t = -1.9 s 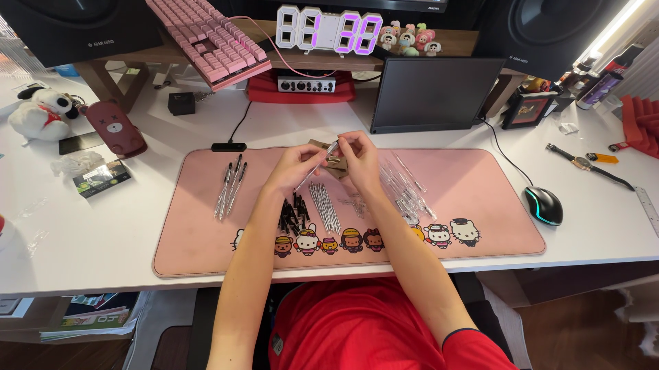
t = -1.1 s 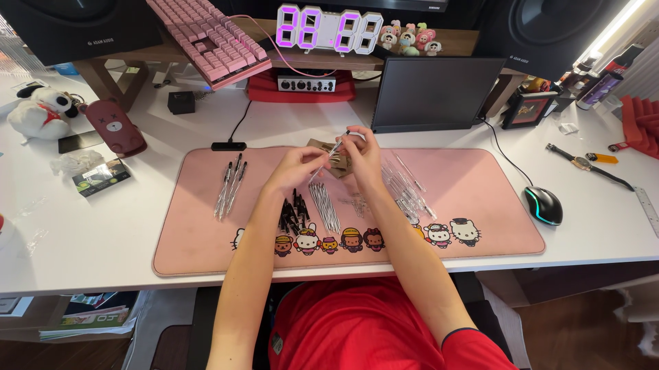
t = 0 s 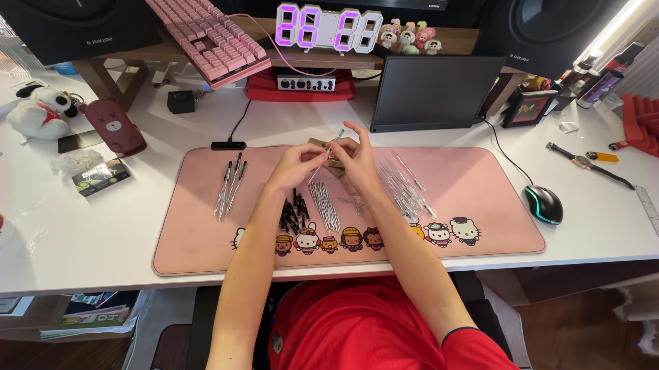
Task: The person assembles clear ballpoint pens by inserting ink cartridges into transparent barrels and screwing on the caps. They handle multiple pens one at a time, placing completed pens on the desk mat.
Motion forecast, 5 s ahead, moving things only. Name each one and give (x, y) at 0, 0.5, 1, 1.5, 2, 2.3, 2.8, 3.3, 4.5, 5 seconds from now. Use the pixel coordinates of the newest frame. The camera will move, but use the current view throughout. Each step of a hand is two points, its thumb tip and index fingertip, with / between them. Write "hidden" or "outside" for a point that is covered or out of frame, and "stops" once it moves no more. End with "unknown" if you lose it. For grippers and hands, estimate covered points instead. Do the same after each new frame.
clear pen with black cap: (326, 155) (327, 155) (326, 157) (327, 159) (327, 156) (327, 156) (317, 144) (311, 133) (327, 134) (301, 136)
left hand: (329, 155)/(330, 151) (328, 156)/(329, 152) (330, 158)/(331, 154) (332, 160)/(331, 155) (329, 157)/(329, 153) (328, 157)/(329, 153) (314, 138)/(313, 139) (309, 132)/(306, 130) (296, 124)/(313, 132) (298, 128)/(302, 128)
right hand: (331, 144)/(344, 124) (332, 145)/(345, 124) (336, 141)/(343, 128) (336, 140)/(341, 131) (333, 145)/(344, 124) (333, 145)/(343, 126) (346, 135)/(346, 134) (344, 136)/(341, 138) (357, 131)/(354, 132) (334, 141)/(329, 142)

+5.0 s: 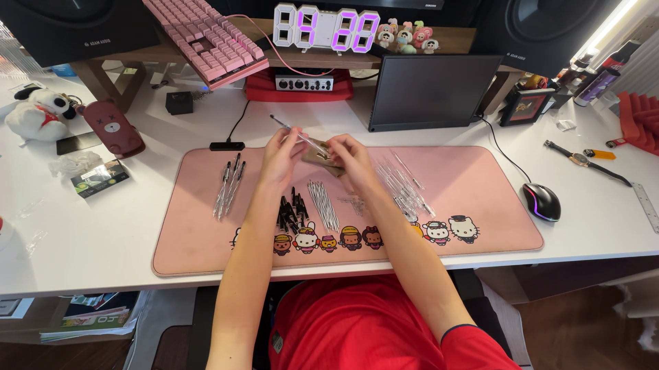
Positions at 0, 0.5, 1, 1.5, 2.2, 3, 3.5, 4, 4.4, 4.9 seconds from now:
clear pen with black cap: (300, 136) (321, 155) (329, 130) (301, 127) (309, 132) (308, 135) (284, 123) (233, 167) (233, 170) (234, 176)
left hand: (296, 128)/(300, 128) (324, 145)/(327, 158) (290, 122)/(307, 128) (306, 131)/(308, 127) (309, 134)/(301, 125) (311, 137)/(299, 128) (282, 120)/(281, 117) (234, 174)/(226, 174) (239, 181)/(234, 176) (266, 170)/(253, 168)
right hand: (332, 141)/(327, 142) (337, 136)/(331, 134) (354, 128)/(354, 135) (321, 150)/(322, 149) (345, 134)/(340, 139) (341, 137)/(341, 135) (323, 155)/(315, 138) (402, 168)/(407, 162) (413, 181)/(418, 175) (414, 183)/(420, 178)

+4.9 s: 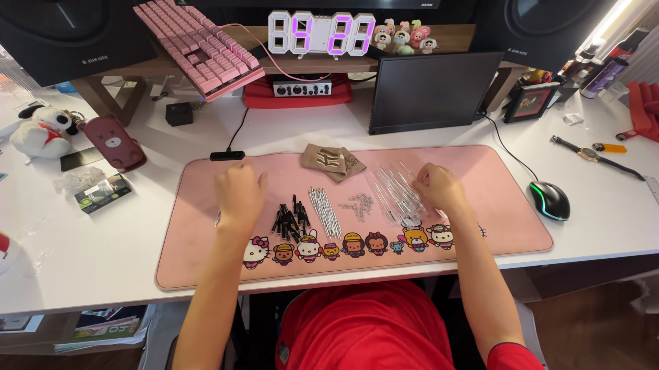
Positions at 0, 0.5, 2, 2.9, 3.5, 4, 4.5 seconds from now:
clear pen barrel: hidden hidden (278, 132) (289, 135) (300, 135) (318, 146) (330, 144)
clear pen barrel: (414, 177) (421, 177) (430, 198) stops
left hand: (264, 179)/(251, 177) (283, 169)/(269, 171) (271, 136)/(282, 139) (309, 149)/(300, 143) (312, 143)/(307, 141) (319, 150)/(320, 140) (330, 154)/(329, 150)
right hand: (415, 185)/(421, 180) (420, 183)/(423, 178) (332, 165)/(332, 162) (322, 159)/(325, 151) (340, 141)/(342, 139) (337, 141)/(339, 140) (334, 143)/(334, 144)

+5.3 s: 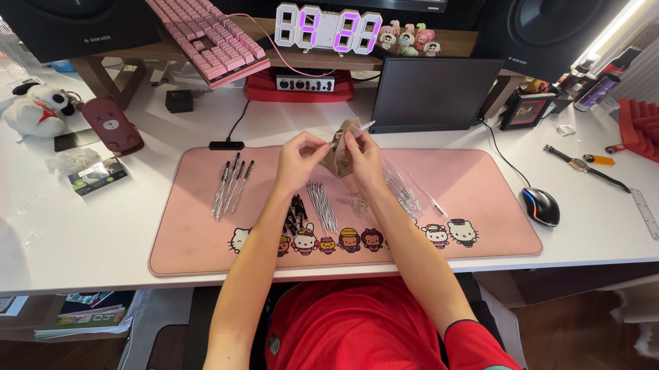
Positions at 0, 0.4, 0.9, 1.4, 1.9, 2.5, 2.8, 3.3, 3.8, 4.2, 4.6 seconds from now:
clear pen barrel: (345, 138) (344, 136) (329, 137) (339, 135) (327, 134) (325, 134) (324, 139) (323, 134) (317, 141) (325, 144) (331, 151)
left hand: (331, 146)/(326, 142) (329, 144)/(325, 139) (321, 138)/(317, 132) (326, 139)/(323, 133) (324, 137)/(320, 128) (321, 135)/(320, 133) (326, 140)/(323, 137) (318, 132)/(318, 132) (319, 134)/(319, 126) (329, 142)/(330, 141) (333, 143)/(333, 151)

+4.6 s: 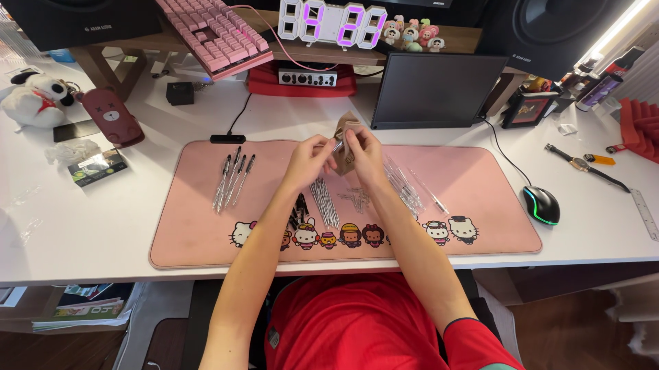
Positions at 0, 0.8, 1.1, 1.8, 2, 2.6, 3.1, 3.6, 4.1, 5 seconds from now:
clear pen barrel: (334, 148) (340, 137) (341, 140) (341, 138) (341, 139) (342, 139) (340, 140) (344, 140) (349, 138) (339, 143)
right hand: (347, 128)/(345, 135) (349, 129)/(346, 136) (363, 124)/(354, 133) (365, 123)/(356, 130) (367, 123)/(360, 131) (363, 124)/(357, 135) (352, 124)/(347, 134) (367, 120)/(364, 131) (366, 125)/(366, 135) (351, 129)/(348, 134)

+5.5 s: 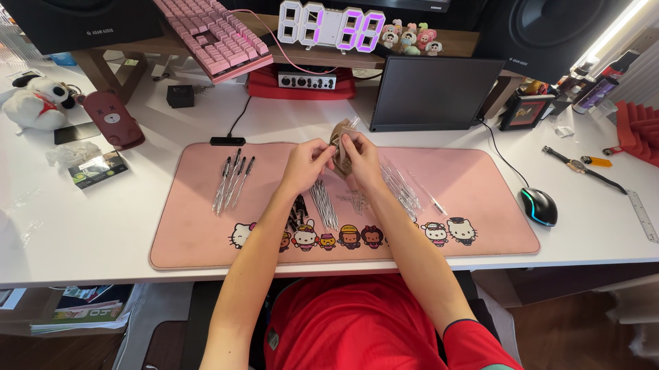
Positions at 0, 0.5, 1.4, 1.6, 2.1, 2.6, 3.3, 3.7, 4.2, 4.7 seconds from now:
brown cleaning cloth: (342, 146) (349, 145) (344, 129) (339, 133) (327, 145) (339, 149) stops
clear pen barrel: (336, 146) (342, 146) (310, 113) (309, 111) (308, 110) (309, 133) (307, 136) (307, 135) (317, 125) (325, 130)
small metal pen spring: hidden hidden hidden hidden hidden hidden hidden hidden (357, 135) (374, 131)
left hand: (333, 150)/(335, 157) (338, 152)/(338, 159) (306, 125)/(311, 130) (306, 124)/(310, 129) (306, 122)/(307, 126) (305, 123)/(303, 124) (303, 124)/(305, 122) (302, 123)/(305, 122) (303, 127)/(302, 125) (312, 132)/(311, 129)
right hand: (343, 135)/(340, 141) (358, 128)/(354, 139) (351, 105)/(353, 110) (342, 106)/(343, 105) (321, 149)/(322, 140) (371, 178)/(372, 175) (343, 201)/(345, 195) (338, 187)/(339, 180) (360, 133)/(359, 126) (378, 130)/(380, 126)

